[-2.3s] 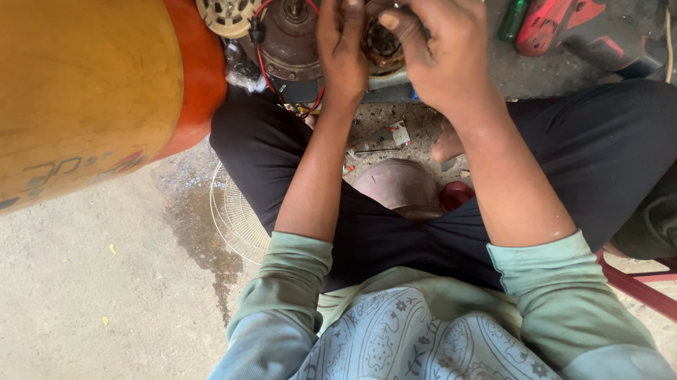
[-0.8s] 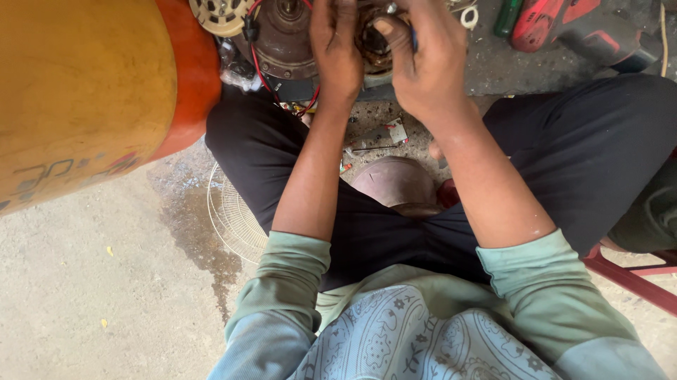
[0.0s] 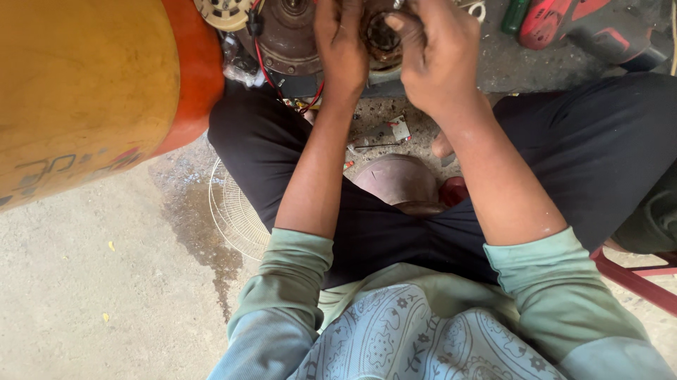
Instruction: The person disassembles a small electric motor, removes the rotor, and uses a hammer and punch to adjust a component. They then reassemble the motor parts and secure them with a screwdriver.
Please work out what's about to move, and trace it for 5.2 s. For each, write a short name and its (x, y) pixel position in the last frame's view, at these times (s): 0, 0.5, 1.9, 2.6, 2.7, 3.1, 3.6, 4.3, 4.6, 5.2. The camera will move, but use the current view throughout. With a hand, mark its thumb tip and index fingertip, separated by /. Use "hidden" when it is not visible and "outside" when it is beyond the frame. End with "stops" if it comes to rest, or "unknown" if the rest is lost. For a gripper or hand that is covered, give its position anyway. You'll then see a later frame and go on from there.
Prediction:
metal motor rotor with shaft: (396, 4) hidden (368, 6) (350, 6) (350, 6) (355, 7) (357, 9) stops
left hand: outside (392, 14)/outside outside outside outside outside outside outside stops
right hand: (397, 13)/outside (400, 6)/(406, 2) (409, 19)/(414, 11) (409, 25)/(412, 20) (407, 27)/(412, 22) (413, 38)/(419, 29) (412, 46)/(417, 32) (407, 49)/(417, 25) (407, 48)/(417, 29) (396, 37)/(404, 24)

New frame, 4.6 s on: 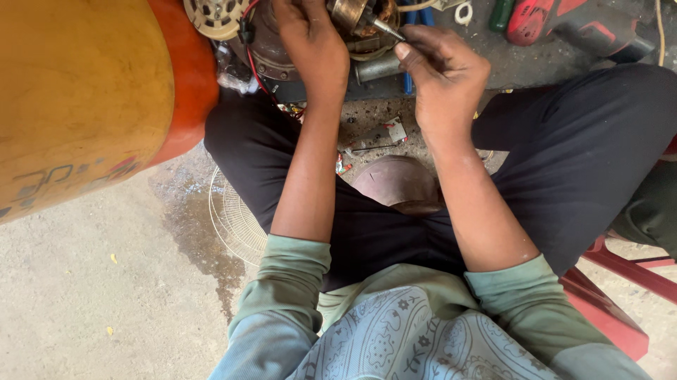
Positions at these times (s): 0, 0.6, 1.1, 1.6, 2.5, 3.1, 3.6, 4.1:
metal motor rotor with shaft: (350, 12) (350, 13) (350, 12) (346, 15) (346, 22) (348, 22) (339, 31) (351, 33)
left hand: outside outside outside outside outside outside (296, 13)/(302, 3) (309, 11)/(313, 0)
right hand: (397, 49)/(405, 31) (386, 39)/(392, 25) (384, 39)/(386, 25) (383, 36)/(383, 24) (382, 47)/(392, 31) (387, 54)/(395, 38) (369, 52)/(377, 60) (375, 64)/(381, 54)

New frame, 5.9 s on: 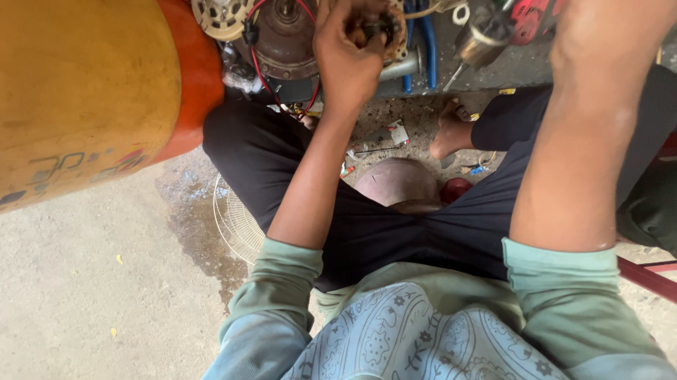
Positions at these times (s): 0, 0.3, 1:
motor stator housing with copper windings: (379, 32) (373, 29) (383, 46)
left hand: (377, 34)/(372, 4) (375, 41)/outside (390, 86)/(375, 9)

